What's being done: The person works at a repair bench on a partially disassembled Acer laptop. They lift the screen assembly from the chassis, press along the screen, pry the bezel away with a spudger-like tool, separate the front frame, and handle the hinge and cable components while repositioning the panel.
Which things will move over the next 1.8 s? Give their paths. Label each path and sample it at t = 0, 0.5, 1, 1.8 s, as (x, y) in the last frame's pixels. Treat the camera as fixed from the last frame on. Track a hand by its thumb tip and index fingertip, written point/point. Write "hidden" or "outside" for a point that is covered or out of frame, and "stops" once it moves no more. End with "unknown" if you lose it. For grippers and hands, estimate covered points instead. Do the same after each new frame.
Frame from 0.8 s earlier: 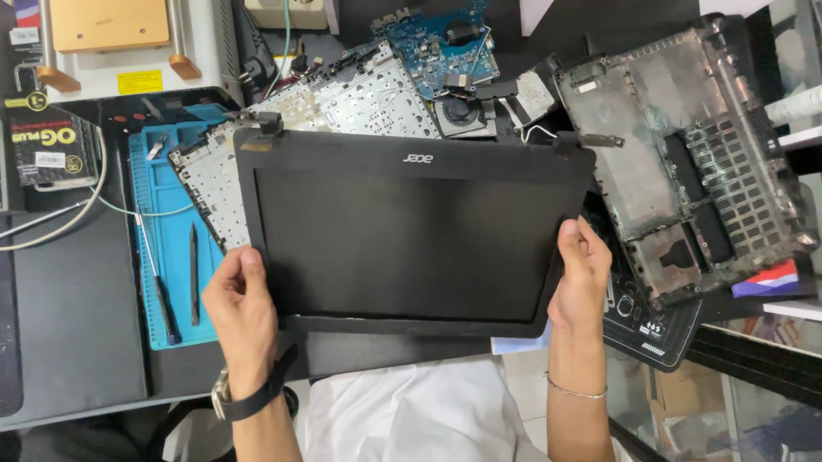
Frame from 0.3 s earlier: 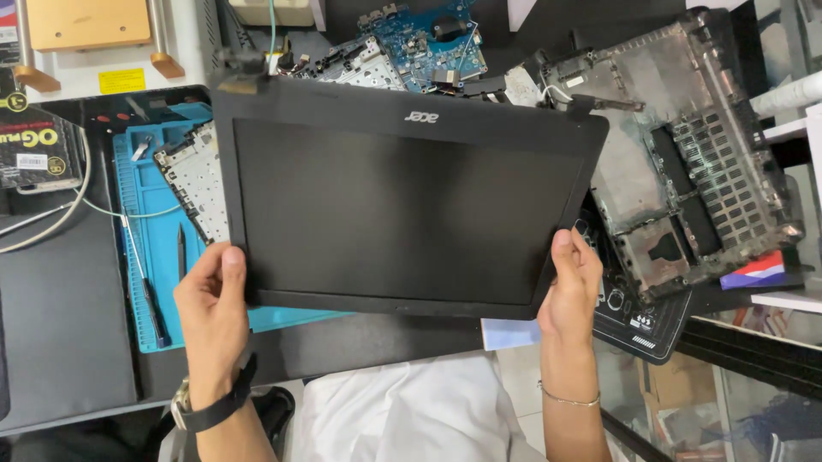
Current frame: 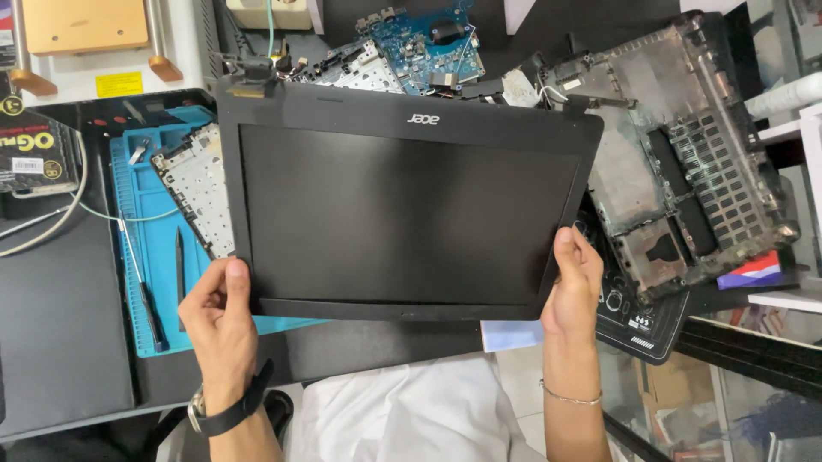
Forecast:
black Acer laptop screen assembly: (408, 210) (402, 241) (406, 237) (394, 252)
left hand: (238, 261)/(250, 269) (233, 233)/(246, 245) (244, 239)/(254, 243) (214, 214)/(229, 223)
right hand: (566, 231)/(551, 225) (558, 241)/(541, 223) (561, 242)/(548, 221) (549, 253)/(540, 249)

